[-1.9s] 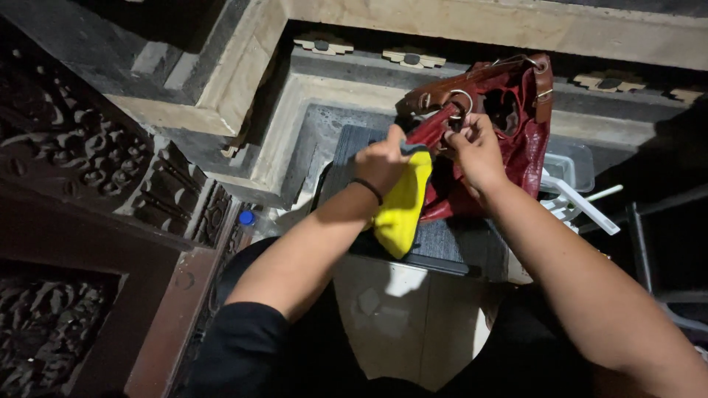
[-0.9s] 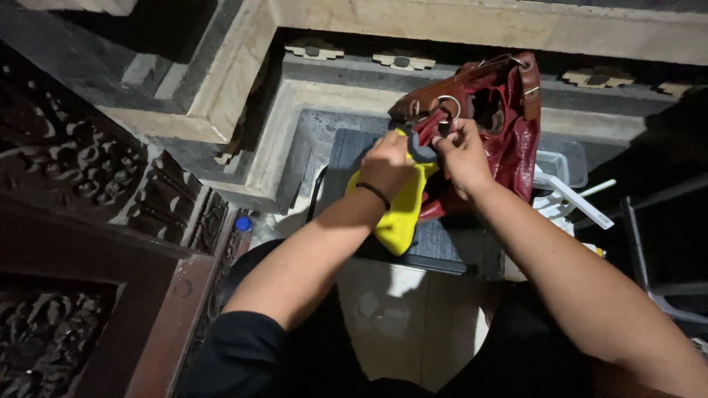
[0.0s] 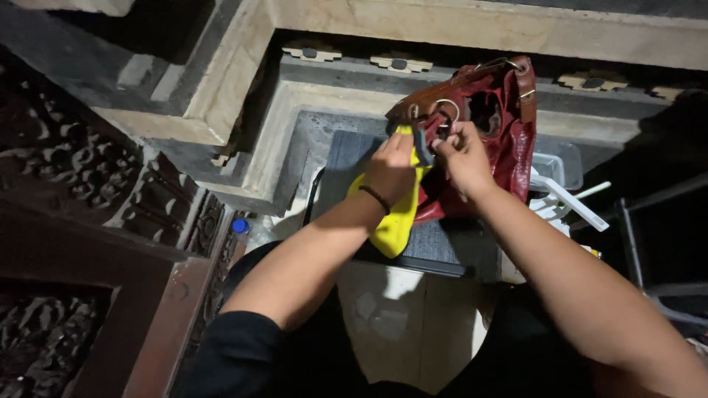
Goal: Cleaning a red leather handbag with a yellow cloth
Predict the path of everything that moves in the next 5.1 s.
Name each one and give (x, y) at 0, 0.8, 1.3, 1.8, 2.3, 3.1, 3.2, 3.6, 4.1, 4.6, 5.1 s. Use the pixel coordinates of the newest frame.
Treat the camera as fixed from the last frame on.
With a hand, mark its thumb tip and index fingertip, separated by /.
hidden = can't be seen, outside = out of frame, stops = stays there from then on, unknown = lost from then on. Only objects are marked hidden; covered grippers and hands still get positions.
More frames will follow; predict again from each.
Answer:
red leather handbag: (481, 136) (483, 137) (482, 137) (477, 137) (467, 137) (456, 137) (456, 137) (443, 144) (445, 142) (446, 130) (446, 130)
yellow and grey cloth: (396, 201) (388, 206) (390, 202) (393, 197) (387, 193) (398, 209) (404, 212) (479, 198) (484, 192) (469, 192) (479, 176)
left hand: (414, 159)/(411, 146) (401, 192)/(400, 164) (392, 163)/(386, 150) (403, 153)/(389, 136) (380, 152)/(376, 135) (413, 176)/(399, 161) (446, 192)/(427, 179) (405, 149)/(396, 142) (401, 135)/(395, 129) (478, 170)/(470, 151) (460, 145)/(445, 141)
right hand: (437, 140)/(448, 132) (433, 136)/(442, 128) (425, 141)/(436, 128) (422, 153)/(435, 121) (436, 154)/(437, 135) (411, 198)/(415, 158) (414, 211)/(406, 178) (487, 169)/(481, 164) (496, 177)/(488, 164) (502, 151)/(475, 122) (493, 145)/(487, 139)

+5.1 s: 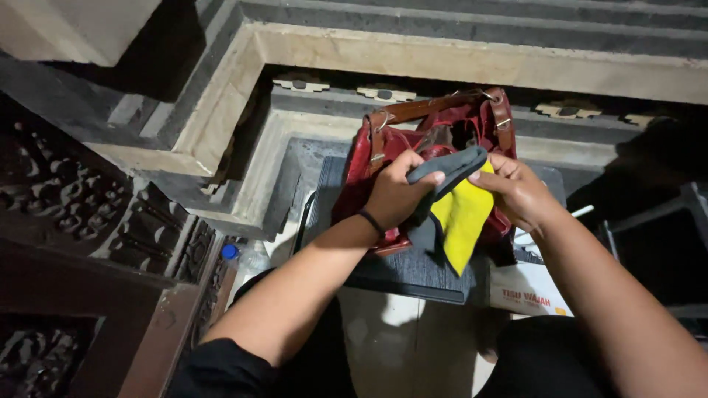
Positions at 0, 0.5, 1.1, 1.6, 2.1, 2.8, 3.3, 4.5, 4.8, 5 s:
red leather handbag: (426, 160) (426, 160) (430, 178) (428, 175) (426, 177) (426, 178) (424, 180) (411, 181) (413, 185) (408, 185)
yellow and grey cloth: (459, 205) (459, 208) (560, 204) (536, 203) (447, 203) (409, 195) (403, 193) (418, 210) (396, 208) (404, 214)
left hand: (439, 175)/(426, 171) (466, 192)/(472, 178) (401, 167)/(407, 140) (412, 151)/(407, 153) (410, 144)/(401, 140) (375, 175)/(344, 139) (370, 177)/(347, 156) (383, 151)/(374, 153) (391, 154)/(385, 156) (382, 151)/(377, 155)
right hand: (470, 175)/(466, 169) (463, 196)/(463, 180) (592, 152)/(572, 150) (584, 150)/(567, 154) (430, 219)/(434, 212) (395, 204)/(394, 175) (358, 193)/(364, 174) (430, 191)/(432, 195) (390, 193)/(399, 182) (407, 195)/(414, 205)

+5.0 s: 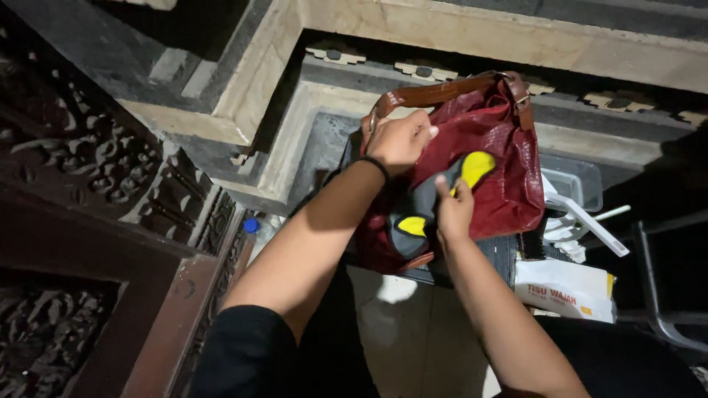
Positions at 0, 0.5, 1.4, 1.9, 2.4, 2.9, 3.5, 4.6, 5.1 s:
yellow and grey cloth: (436, 199) (436, 198) (424, 205) (433, 179) (414, 202) (423, 185) (407, 200) (391, 213) (441, 189)
left hand: (433, 130)/(425, 134) (449, 135)/(445, 134) (450, 142)/(446, 142) (428, 134)/(430, 130) (428, 134)/(429, 131) (419, 126)/(424, 123) (414, 121)/(418, 118) (401, 120)/(408, 119) (407, 121)/(411, 119)
right hand: (441, 179)/(447, 190) (435, 184)/(438, 191) (389, 196)/(397, 194) (392, 182)/(393, 179) (378, 216)/(390, 232) (367, 215)/(383, 184) (379, 235)/(384, 202) (373, 240)/(372, 230) (403, 236)/(418, 202)

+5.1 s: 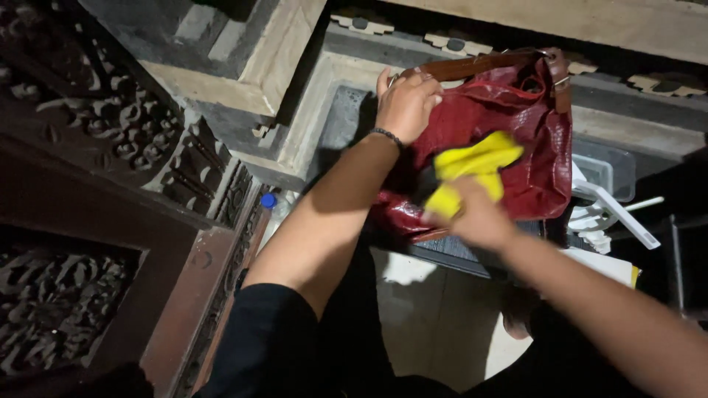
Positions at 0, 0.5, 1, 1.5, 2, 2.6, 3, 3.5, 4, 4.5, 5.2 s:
yellow and grey cloth: (467, 172) (432, 212) (452, 180) (429, 216) (486, 155) (418, 212) (406, 212) (496, 121) (467, 203) (464, 204) (459, 204)
left hand: (434, 99)/(439, 97) (430, 98)/(434, 96) (430, 102)/(434, 99) (421, 97)/(431, 98) (426, 99)/(429, 95) (422, 103)/(427, 104) (422, 102)/(426, 103) (423, 98)/(426, 98) (422, 99)/(426, 99) (423, 99)/(428, 101) (414, 100)/(417, 98)
right hand: (424, 219)/(441, 185) (414, 249)/(413, 216) (431, 217)/(431, 163) (405, 223)/(403, 224) (487, 154)/(488, 145) (404, 221)/(401, 224) (423, 232)/(403, 209) (508, 124)/(518, 116) (445, 228)/(431, 218) (460, 233)/(447, 223) (460, 229)/(439, 211)

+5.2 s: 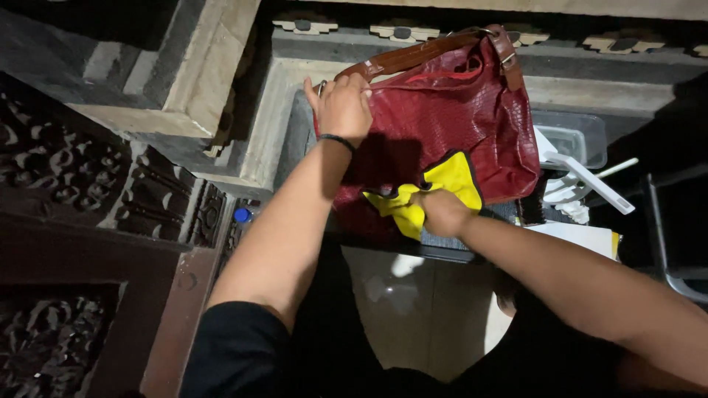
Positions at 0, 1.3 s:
yellow and grey cloth: (429, 193) (411, 218)
right hand: (432, 219)/(411, 203) (430, 238)/(394, 218)

